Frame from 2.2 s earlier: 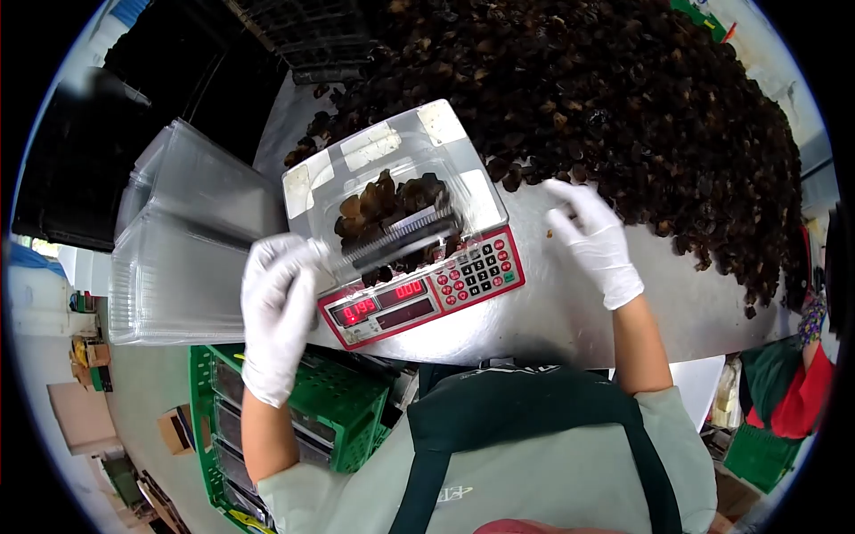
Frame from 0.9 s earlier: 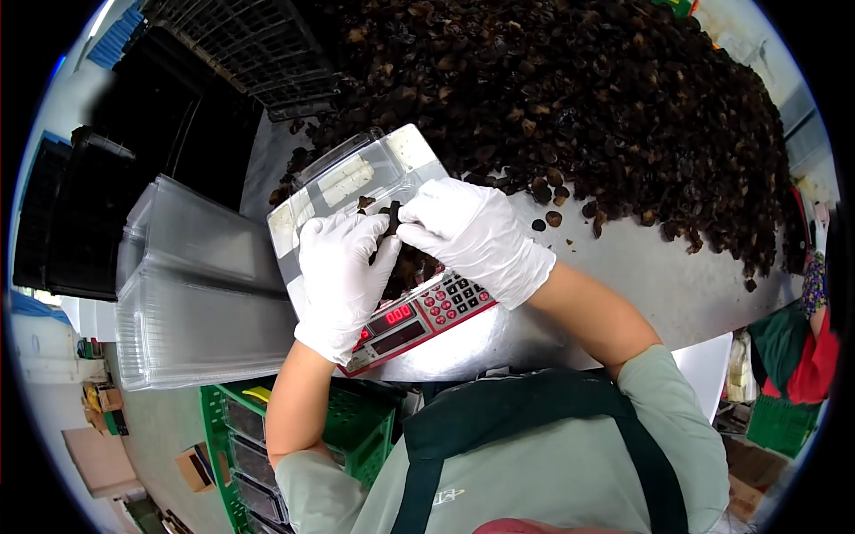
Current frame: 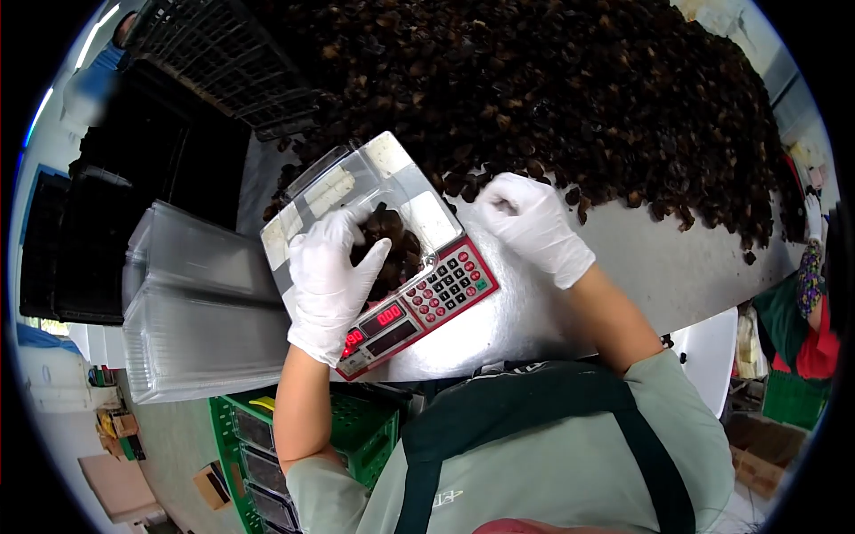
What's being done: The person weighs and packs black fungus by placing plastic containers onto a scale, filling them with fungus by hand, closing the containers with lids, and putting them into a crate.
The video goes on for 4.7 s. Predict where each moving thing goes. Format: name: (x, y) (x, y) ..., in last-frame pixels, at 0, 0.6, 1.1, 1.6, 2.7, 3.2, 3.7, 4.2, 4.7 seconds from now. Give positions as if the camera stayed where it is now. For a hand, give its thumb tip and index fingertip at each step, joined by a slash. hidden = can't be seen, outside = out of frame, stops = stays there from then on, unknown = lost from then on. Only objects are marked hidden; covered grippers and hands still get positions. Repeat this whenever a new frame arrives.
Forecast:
clear plastic clamshell container: (367, 220) (361, 241) (357, 260) (350, 271) (317, 463) hidden hidden hidden hidden
clear plastic clamshell container: hidden hidden hidden hidden hidden hidden hidden (404, 227) (380, 228)
left hand: (377, 247)/(362, 225) (291, 208)/(259, 192) (309, 327)/(313, 290) (325, 326)/(294, 287) (280, 474)/(280, 461) (155, 395)/(147, 375) unknown
right hand: (486, 204)/(487, 206) (547, 248)/(537, 223) (435, 236)/(426, 220) (433, 264)/(429, 217) (427, 379)/(383, 331) (568, 276)/(554, 256) unknown

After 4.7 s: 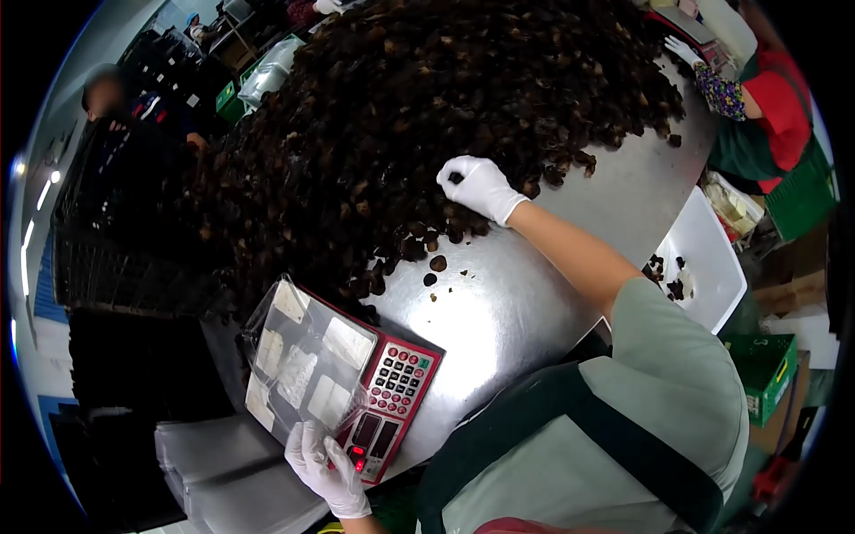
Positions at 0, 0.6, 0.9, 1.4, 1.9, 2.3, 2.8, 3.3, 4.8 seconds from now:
handful of black fungus: (456, 179) (339, 310) (310, 378) (336, 383) (336, 383) (336, 383) hidden hidden hidden
handful of black fungus: hidden hidden hidden hidden (417, 219) (395, 256) (310, 384) hidden hidden
left hand: (326, 440)/(310, 422) (338, 436)/(316, 417) (337, 437)/(325, 425) (339, 435)/(329, 425) (340, 434)/(329, 423) (344, 434)/(327, 422) (352, 434)/(330, 434) (283, 452)/(273, 451) (273, 435)/(263, 402)
right hand: (445, 185)/(441, 183) (283, 315)/(282, 319) (320, 446)/(296, 410) (445, 252)/(432, 199) (405, 224)/(408, 216) (360, 239)/(359, 239) (332, 418)/(293, 402) (421, 303)/(396, 269) (357, 326)/(352, 321)

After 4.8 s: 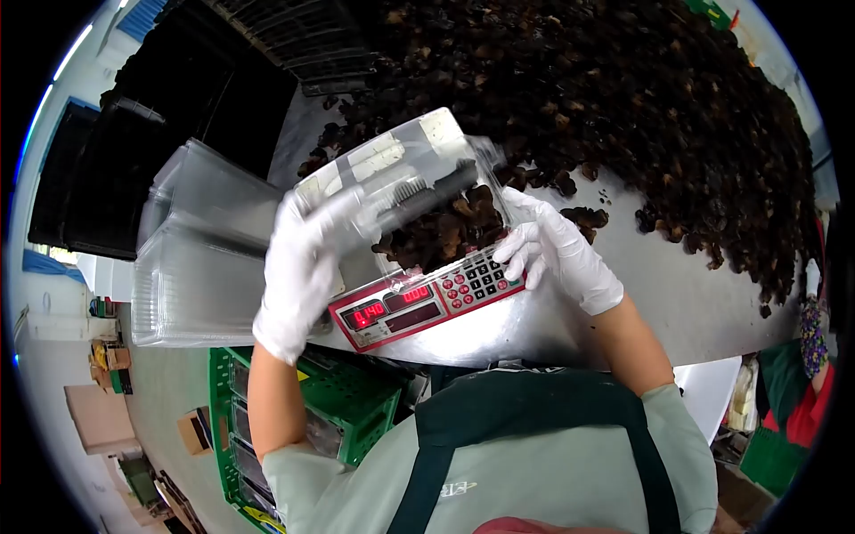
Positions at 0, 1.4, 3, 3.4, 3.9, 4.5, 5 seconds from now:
clear plastic clamshell container: (425, 214) (332, 408) hidden hidden hidden hidden hidden
clear plastic clamshell container: hidden hidden (78, 166) (448, 204) (448, 194) (443, 195) (431, 205)
handful of black fungus: hidden hidden hidden hidden (644, 185) (665, 174) (538, 165)
left hand: (334, 233)/(361, 191) (272, 448)/(282, 373) (103, 322)/(78, 285) (431, 291)/(440, 245) (429, 287)/(431, 234) (366, 248)/(349, 210) (388, 273)/(380, 220)
right hand: (536, 203)/(504, 194) (384, 362)/(366, 316) (588, 295)/(580, 283) (656, 242)/(686, 202) (645, 197)/(649, 173) (662, 169)/(660, 170) (530, 126)/(509, 123)

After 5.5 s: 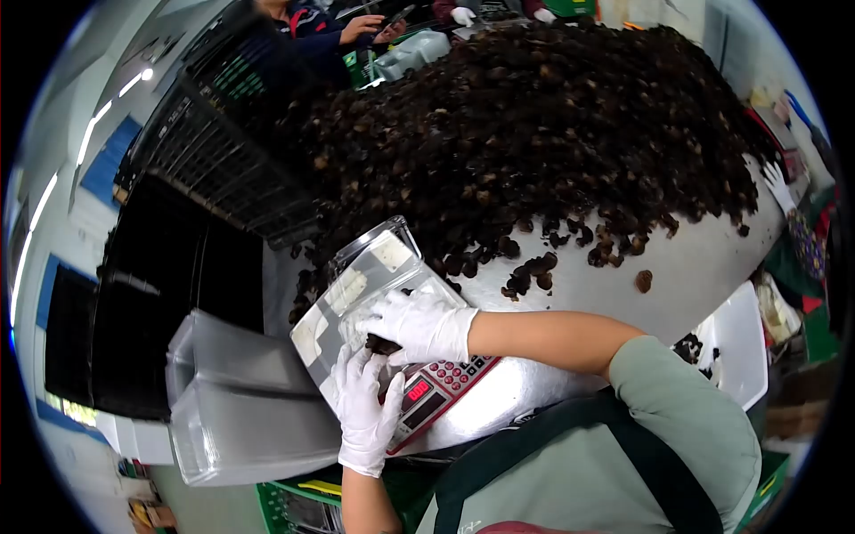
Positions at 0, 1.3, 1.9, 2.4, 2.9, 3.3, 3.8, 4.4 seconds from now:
clear plastic clamshell container: (381, 300) (412, 300) (399, 296) (399, 299) (374, 313) stops
handful of black fungus: (385, 336) (415, 323) hidden hidden hidden hidden hidden hidden
handful of black fungus: hidden (592, 230) (385, 335) hidden hidden hidden hidden hidden
handful of black fungus: hidden hidden hidden hidden (483, 248) (385, 280) (401, 314) hidden
left hand: (398, 380)/(382, 358) (396, 379)/(384, 351) (393, 376)/(345, 332) (390, 374)/(352, 332) (306, 374)/(269, 356) (335, 372)/(300, 344) (381, 371)/(353, 331) (322, 355)/(302, 326)
right hand: (393, 359)/(364, 322) (582, 230)/(584, 223) (378, 366)/(361, 318) (499, 279)/(501, 270) (471, 254)/(469, 247) (390, 309)/(383, 300) (376, 279)/(374, 271) (537, 251)/(532, 255)

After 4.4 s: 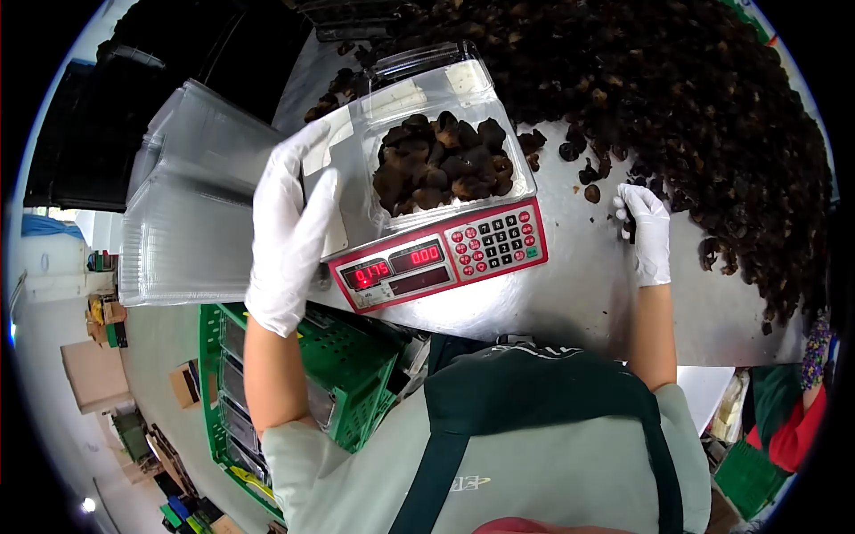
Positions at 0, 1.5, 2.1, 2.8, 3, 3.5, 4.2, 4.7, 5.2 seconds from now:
clear plastic clamshell container: (438, 140) (429, 124) (433, 121) (434, 142) (427, 140) (445, 156) (387, 246) (251, 460) hidden
left hand: (335, 171)/(324, 124) (349, 128)/(319, 76) (347, 124)/(312, 77) (356, 77)/(329, 58) (363, 86)/(338, 57) (371, 221)/(389, 173) (325, 358)/(287, 290) (263, 490)/(250, 491) (156, 354)/(123, 332)
right hand: (624, 186)/(616, 186) (464, 140)/(460, 128) (717, 190)/(706, 180) (647, 236)/(650, 215) (481, 217)/(482, 199) (544, 167)/(540, 136) (476, 273)/(464, 235) (472, 264)/(450, 246) (595, 240)/(581, 227)

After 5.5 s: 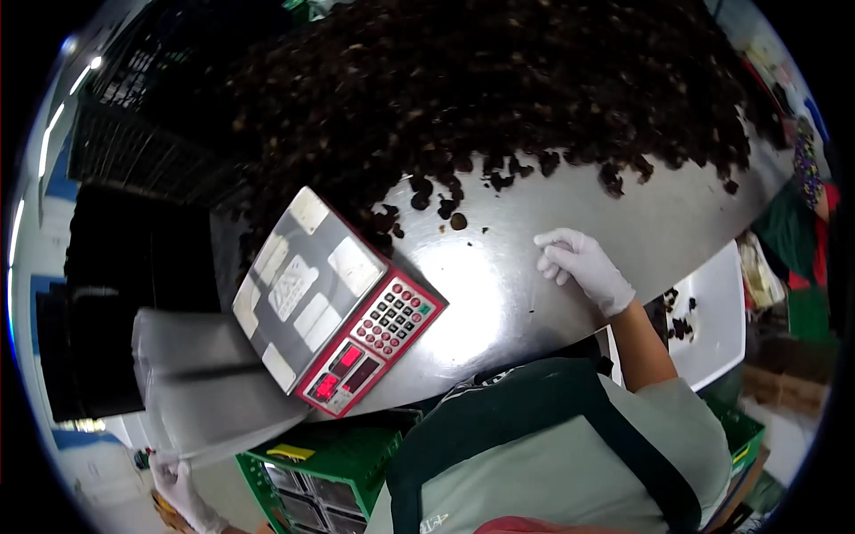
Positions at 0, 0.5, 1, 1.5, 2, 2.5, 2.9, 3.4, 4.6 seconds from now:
clear plastic clamshell container: (160, 387) (209, 266) (308, 289) (302, 277) (311, 285) (312, 284) (301, 287) (289, 289) (303, 281)
handful of black fungus: hidden hidden (412, 148) (301, 301) (319, 309) (319, 309) (319, 309) hidden hidden
handful of black fungus: hidden hidden hidden hidden hidden (405, 178) (406, 163) (298, 317) hidden
left hand: (179, 463)/(166, 445) (304, 375)/(297, 362) (316, 361)/(295, 333) (319, 353)/(250, 322) (318, 346)/(258, 317) (320, 346)/(264, 316) (319, 351)/(266, 318) (317, 351)/(260, 315) (327, 335)/(291, 290)
right hand: (544, 251)/(532, 243) (427, 172)/(407, 123) (398, 152)/(400, 142) (299, 347)/(276, 312) (444, 213)/(428, 150) (400, 187)/(396, 171) (380, 148)/(383, 149) (304, 340)/(280, 298) (414, 222)/(413, 211)

